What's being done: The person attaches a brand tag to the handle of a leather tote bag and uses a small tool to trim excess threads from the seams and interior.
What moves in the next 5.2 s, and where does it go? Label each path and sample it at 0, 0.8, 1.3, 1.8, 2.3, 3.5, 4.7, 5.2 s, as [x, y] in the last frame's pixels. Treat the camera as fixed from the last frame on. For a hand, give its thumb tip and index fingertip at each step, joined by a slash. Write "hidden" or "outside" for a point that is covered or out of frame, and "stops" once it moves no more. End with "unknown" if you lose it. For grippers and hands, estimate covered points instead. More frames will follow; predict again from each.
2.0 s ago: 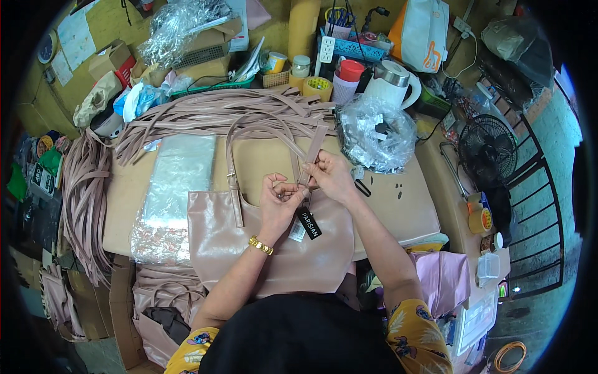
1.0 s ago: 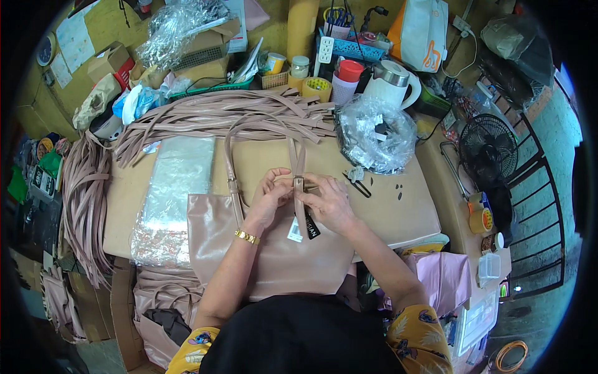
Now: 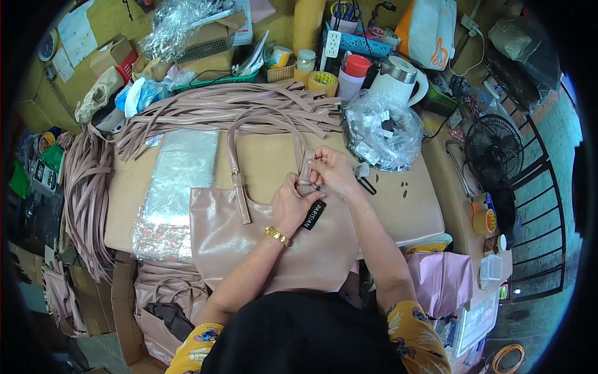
pink leather tote bag with black brand tag: [273, 238] [273, 238] [272, 239] [273, 241] [274, 239] [253, 221] [269, 237] [267, 239]
left hand: [322, 195]/[299, 186] [320, 198]/[297, 187] [307, 187]/[299, 185] [298, 180]/[296, 185] [295, 151]/[303, 170] [277, 133]/[261, 138] [304, 195]/[305, 189] [304, 200]/[307, 194]
right hand: [308, 161]/[309, 163] [303, 161]/[305, 164] [303, 165]/[306, 164] [302, 176]/[308, 165] [309, 188]/[307, 183] [291, 212]/[291, 209] [309, 211]/[313, 201] [308, 183]/[311, 181]

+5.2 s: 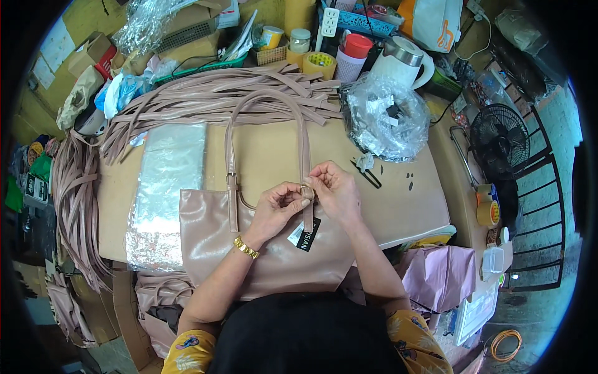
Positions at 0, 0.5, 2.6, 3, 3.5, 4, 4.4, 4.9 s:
right hand: [309, 179]/[311, 178] [309, 195]/[318, 187] [308, 184]/[306, 182] [310, 178]/[307, 176] [307, 194]/[315, 191] [304, 189]/[311, 188] [307, 198]/[310, 196] [310, 198]/[312, 197]

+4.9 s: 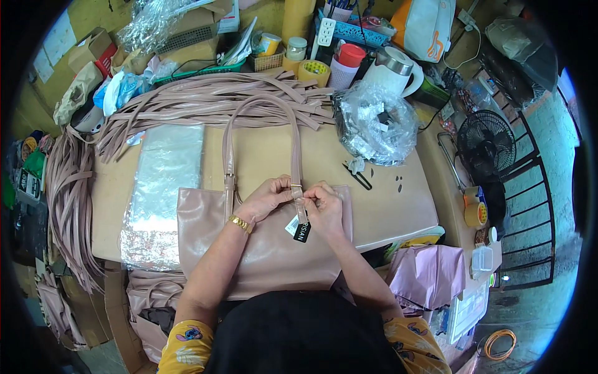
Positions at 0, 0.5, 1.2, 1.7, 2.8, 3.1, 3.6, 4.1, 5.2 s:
pink leather tote bag with black brand tag: [264, 241] [265, 241] [264, 238] [264, 238] [264, 239] [264, 238] [265, 241] [266, 242] [265, 205]
left hand: [299, 192]/[300, 192] [296, 196]/[295, 196] [296, 200]/[297, 196] [298, 197]/[298, 194] [294, 195]/[293, 194] [289, 188]/[294, 191] [298, 178]/[299, 185] [300, 168]/[301, 172] [198, 244]/[192, 229]
right hand: [304, 199]/[306, 198] [309, 197]/[301, 189] [310, 209]/[304, 199] [303, 190]/[300, 188] [306, 190]/[300, 185] [308, 201]/[303, 193] [299, 231]/[304, 219] [295, 223]/[293, 222] [340, 227]/[343, 208]

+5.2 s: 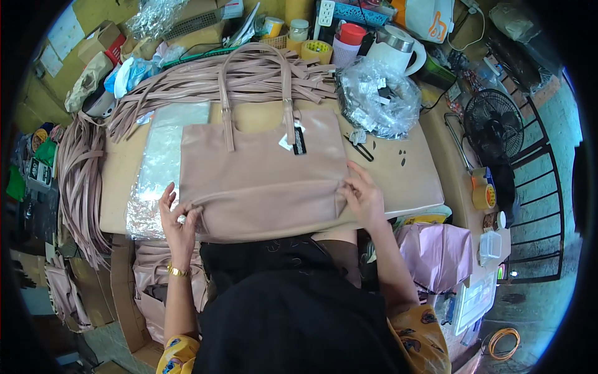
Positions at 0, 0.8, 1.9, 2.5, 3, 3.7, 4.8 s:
pink leather tote bag with black brand tag: [264, 173] [258, 176] [264, 198] [258, 190] [51, 261] outside hidden
left hand: [199, 213]/[193, 198] [217, 235]/[224, 213] [264, 232]/[265, 197] [274, 234]/[286, 196] unknown
right hand: [340, 198]/[343, 178] [337, 191]/[334, 186] [333, 230]/[308, 211] [320, 221]/[303, 200] [264, 193]/[259, 194] [261, 194]/[259, 195] [332, 152]/[334, 136]

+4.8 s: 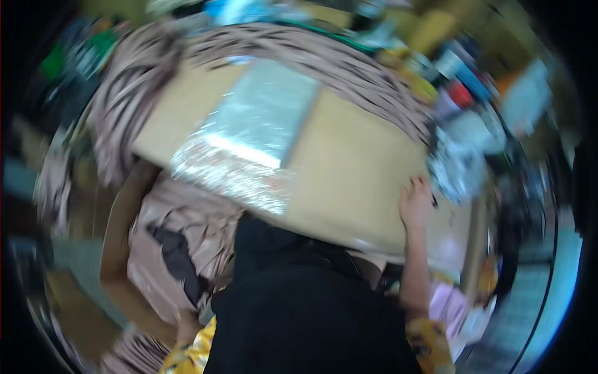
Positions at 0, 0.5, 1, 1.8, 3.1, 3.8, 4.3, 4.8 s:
pink leather tote bag with dark lining: [173, 257] [169, 254] [76, 241] [365, 170] [313, 118] [373, 162] [365, 156] [366, 156]
black thread snips: [433, 198] hidden hidden [414, 235] [518, 283] [426, 249] [391, 235] [364, 270]
left hand: [177, 290]/[170, 286] [176, 300]/[172, 301] [22, 241]/[23, 231] [313, 236]/[333, 224] [375, 184]/[382, 151] [286, 200]/[290, 185] [345, 176]/[355, 171] [342, 255]/[360, 237]
right hand: [406, 190]/[414, 179] [434, 192]/[438, 190] [409, 173]/[413, 164] [405, 228]/[408, 221] [488, 243]/[529, 217] [419, 217]/[435, 207] [375, 227]/[391, 209] [336, 268]/[359, 252]

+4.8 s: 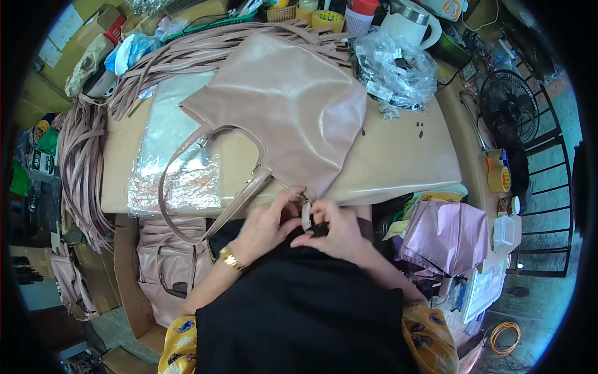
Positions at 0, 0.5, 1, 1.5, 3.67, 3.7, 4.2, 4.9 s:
black thread snips: [320, 227] [340, 221] [360, 215] [356, 193] [344, 186] [344, 185] [338, 188] [343, 182]
right hand: [298, 235]/[312, 209] [291, 223]/[288, 205] [337, 204]/[340, 200] [335, 187]/[337, 179] [324, 185]/[331, 179] [323, 185]/[329, 179] [335, 184]/[331, 181] [326, 181]/[331, 173]

